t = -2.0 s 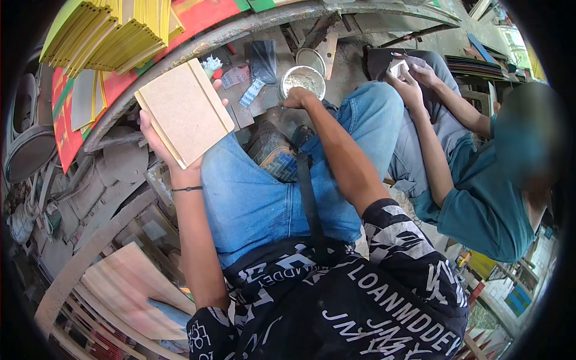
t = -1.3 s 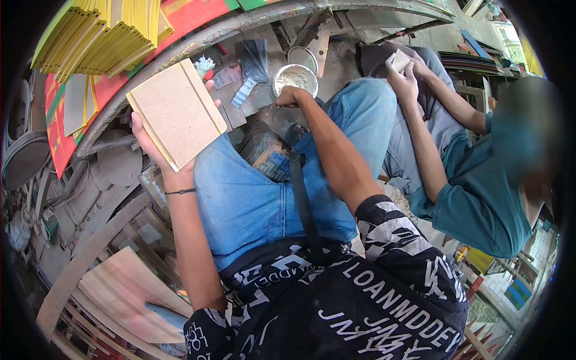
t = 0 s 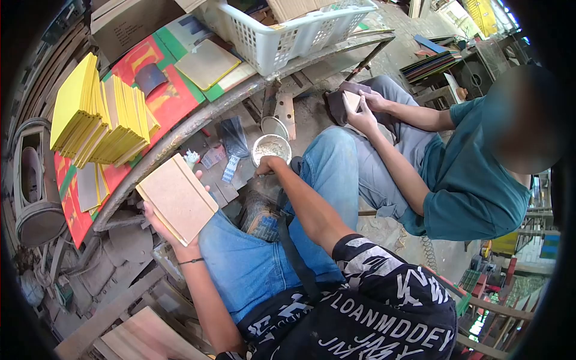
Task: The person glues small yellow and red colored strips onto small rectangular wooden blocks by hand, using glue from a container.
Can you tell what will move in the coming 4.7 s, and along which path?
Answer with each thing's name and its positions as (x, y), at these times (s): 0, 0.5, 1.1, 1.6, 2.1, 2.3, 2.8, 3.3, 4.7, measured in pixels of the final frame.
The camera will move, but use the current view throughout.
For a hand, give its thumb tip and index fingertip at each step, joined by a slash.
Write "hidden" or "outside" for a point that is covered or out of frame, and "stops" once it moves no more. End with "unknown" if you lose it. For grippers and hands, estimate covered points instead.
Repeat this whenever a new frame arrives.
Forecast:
wooden board with yellow edging: (177, 199) (178, 199) (200, 189) (217, 182) (213, 185) (210, 190) (216, 191) (212, 193) (210, 194)
small flat brown and blue scraper: hidden hidden hidden (257, 173) (274, 239) (269, 248) (267, 252) (266, 252) hidden
small light blue rag: (191, 158) (192, 158) (215, 153) (233, 149) (218, 149) (212, 157) (220, 159) (216, 164) (212, 166)
left hand: (142, 203)/(168, 166) (144, 202)/(169, 166) (146, 206)/(170, 170) (183, 177)/(211, 151) (181, 186)/(206, 154) (175, 194)/(202, 160) (182, 191)/(210, 159) (178, 188)/(205, 159) (178, 192)/(205, 163)
right hand: (256, 179)/(261, 174) (256, 178)/(260, 169) (260, 166)/(267, 158) (257, 154)/(261, 156) (259, 220)/(251, 204) (250, 230)/(239, 210) (244, 236)/(233, 219) (244, 237)/(231, 219) (250, 229)/(231, 221)

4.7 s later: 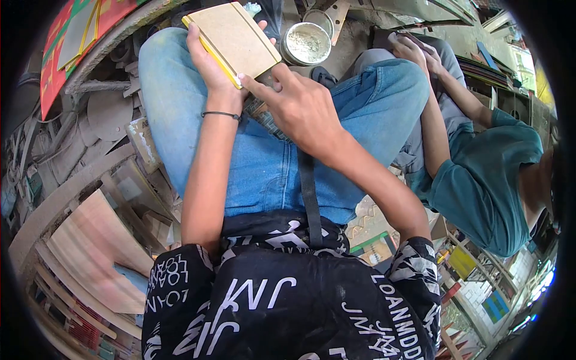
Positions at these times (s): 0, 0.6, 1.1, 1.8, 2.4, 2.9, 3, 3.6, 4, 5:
wooden board with yellow edging: (232, 43) (232, 43) (240, 43) (252, 46) (250, 48) stops
small light blue rag: (252, 10) (257, 8) (268, 15) (283, 25) (278, 29) (277, 27) stops
left hand: (191, 26)/(241, 8) (186, 27)/(242, 3) (188, 25)/outside (219, 16)/(267, 15) (216, 20)/(263, 19) (214, 18)/(261, 20) (214, 20)/(261, 19) (214, 21)/(262, 18) (213, 19)/(258, 18) (213, 20)/(256, 19)
right hand: (271, 101)/(250, 81) (271, 81)/(257, 63) (262, 98)/(254, 72) (284, 95)/(267, 55) (262, 115)/(243, 79) (263, 113)/(243, 79) (261, 115)/(242, 81) (262, 112)/(245, 82) (263, 111)/(246, 80) (259, 116)/(244, 86)

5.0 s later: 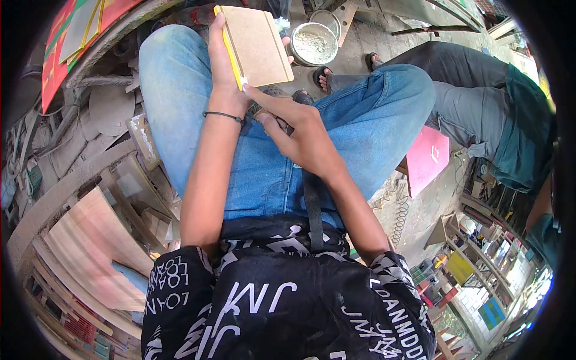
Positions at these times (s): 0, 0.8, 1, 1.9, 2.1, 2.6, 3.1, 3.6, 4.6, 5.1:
wooden board with yellow edging: (254, 47) (255, 47) (252, 46) (263, 58) (262, 56) (261, 54) (259, 51) (259, 53) (248, 44) (247, 44)
small flat brown and blue scraper: hidden hidden hidden hidden hidden hidden hidden hidden (302, 170) (301, 140)
small light blue rag: (282, 24) (283, 24) (277, 25) (282, 48) (283, 53) (281, 51) (280, 42) (281, 42) hidden hidden
left hand: (220, 16)/(264, 16) (220, 17)/(268, 16) (219, 14)/(263, 17) (256, 19)/(272, 35) (252, 16)/(271, 30) (252, 15)/(270, 30) (243, 14)/(269, 28) (242, 15)/(271, 30) (204, 13)/outside (206, 14)/outside
right hand: (264, 117)/(250, 85) (271, 118)/(255, 87) (273, 113)/(257, 81) (282, 104)/(248, 87) (280, 101)/(246, 83) (282, 103)/(247, 84) (286, 108)/(262, 79) (275, 120)/(247, 95) (257, 128)/(247, 79) (258, 124)/(249, 80)

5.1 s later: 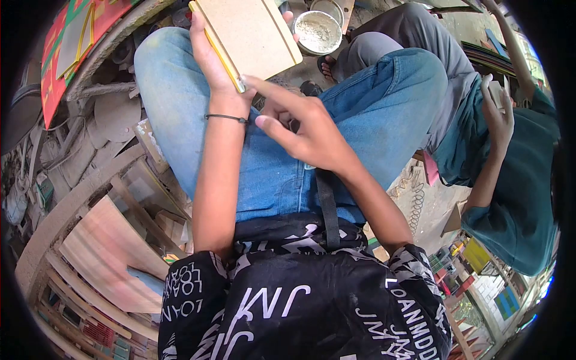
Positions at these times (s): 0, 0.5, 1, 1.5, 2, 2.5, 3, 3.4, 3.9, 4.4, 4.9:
wooden board with yellow edging: (245, 38) (247, 38) (251, 38) (271, 48) (271, 56) (271, 57) (270, 57) (270, 53) (270, 48) (268, 46) (267, 43)
small flat brown and blue scraper: (310, 133) (306, 100) (325, 111) hidden hidden hidden hidden (285, 87) (271, 99) (289, 91) (272, 75)
small light blue rag: hidden hidden hidden hidden hidden hidden hidden hidden (305, 37) (308, 24) (308, 21)
left hand: (197, 11)/outside (196, 11)/outside (200, 10)/outside (238, 1)/(279, 6) (251, 13)/(270, 15) (252, 15)/(277, 23) (256, 12)/(289, 21) unknown
right hand: (264, 120)/(250, 75) (312, 84)/(309, 62) (305, 73)/(307, 63) (272, 75)/(264, 61) (275, 80)/(253, 67) (268, 97)/(256, 84) (281, 93)/(261, 84) (255, 102)/(265, 73) (253, 98)/(256, 83) (261, 93)/(274, 79) (253, 81)/(265, 65)

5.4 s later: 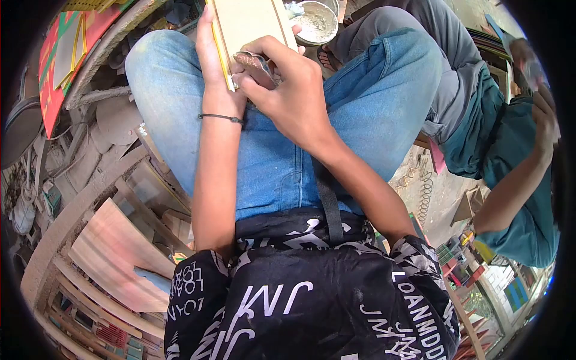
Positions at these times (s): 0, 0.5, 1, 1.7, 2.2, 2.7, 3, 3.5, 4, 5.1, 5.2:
wooden board with yellow edging: (254, 36) (252, 38) (249, 37) (248, 36) (246, 39) (247, 39) (247, 38) (245, 40) (243, 38) (232, 42) (232, 42)
small flat brown and blue scraper: (256, 69) (247, 93) (273, 92) (270, 92) (257, 99) (265, 106) (258, 113) (262, 118) (264, 128) (268, 98) (269, 96)
small light blue rag: (294, 11) (292, 14) (288, 12) (284, 13) (282, 14) (281, 14) (281, 14) (278, 15) (276, 13) hidden hidden
left hand: (208, 2)/(278, 0) (207, 5)/(278, 3) (204, 6)/(272, 1) (202, 6)/(268, 2) (203, 5)/(267, 3) (201, 7)/(267, 2) (202, 7)/(268, 2) (199, 9)/(264, 4) (198, 8)/(263, 3) (178, 20)/outside (178, 20)/outside
right hand: (241, 75)/(247, 55) (246, 94)/(242, 77) (260, 100)/(246, 74) (257, 103)/(243, 73) (251, 106)/(236, 78) (256, 111)/(240, 83) (255, 117)/(235, 85) (254, 123)/(235, 92) (255, 125)/(239, 97) (252, 99)/(251, 84) (253, 96)/(253, 80)

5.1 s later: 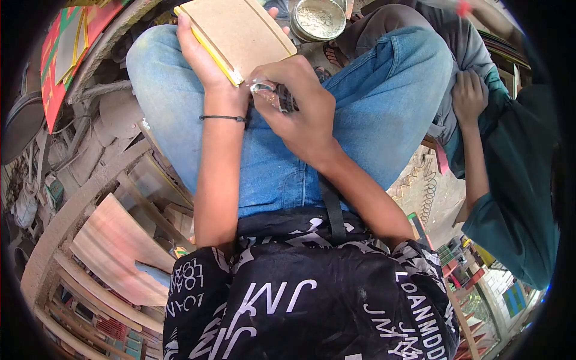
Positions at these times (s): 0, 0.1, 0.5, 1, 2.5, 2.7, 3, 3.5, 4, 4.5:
wooden board with yellow edging: (236, 36) (236, 36) (233, 38) (233, 39) (232, 39) (233, 40) (234, 39) (224, 38) (245, 30) (258, 34)
small flat brown and blue scraper: (273, 95) (273, 93) (269, 88) (274, 81) (268, 69) (265, 72) (281, 80) (261, 91) (324, 86) (321, 88)
small light blue rag: hidden hidden hidden (255, 8) (257, 10) (256, 12) (253, 10) (237, 4) outside outside
left hand: (179, 14)/outside (179, 14)/outside (177, 16)/outside (180, 18)/outside (186, 19)/outside (187, 19)/outside (179, 22)/outside (164, 33)/(212, 0) (181, 9)/outside (195, 4)/outside
right hand: (256, 95)/(255, 81) (257, 92)/(256, 77) (251, 86)/(252, 70) (252, 80)/(256, 64) (245, 81)/(252, 58) (249, 80)/(250, 58) (257, 86)/(266, 65) (247, 89)/(256, 75) (293, 84)/(293, 71) (298, 86)/(306, 66)

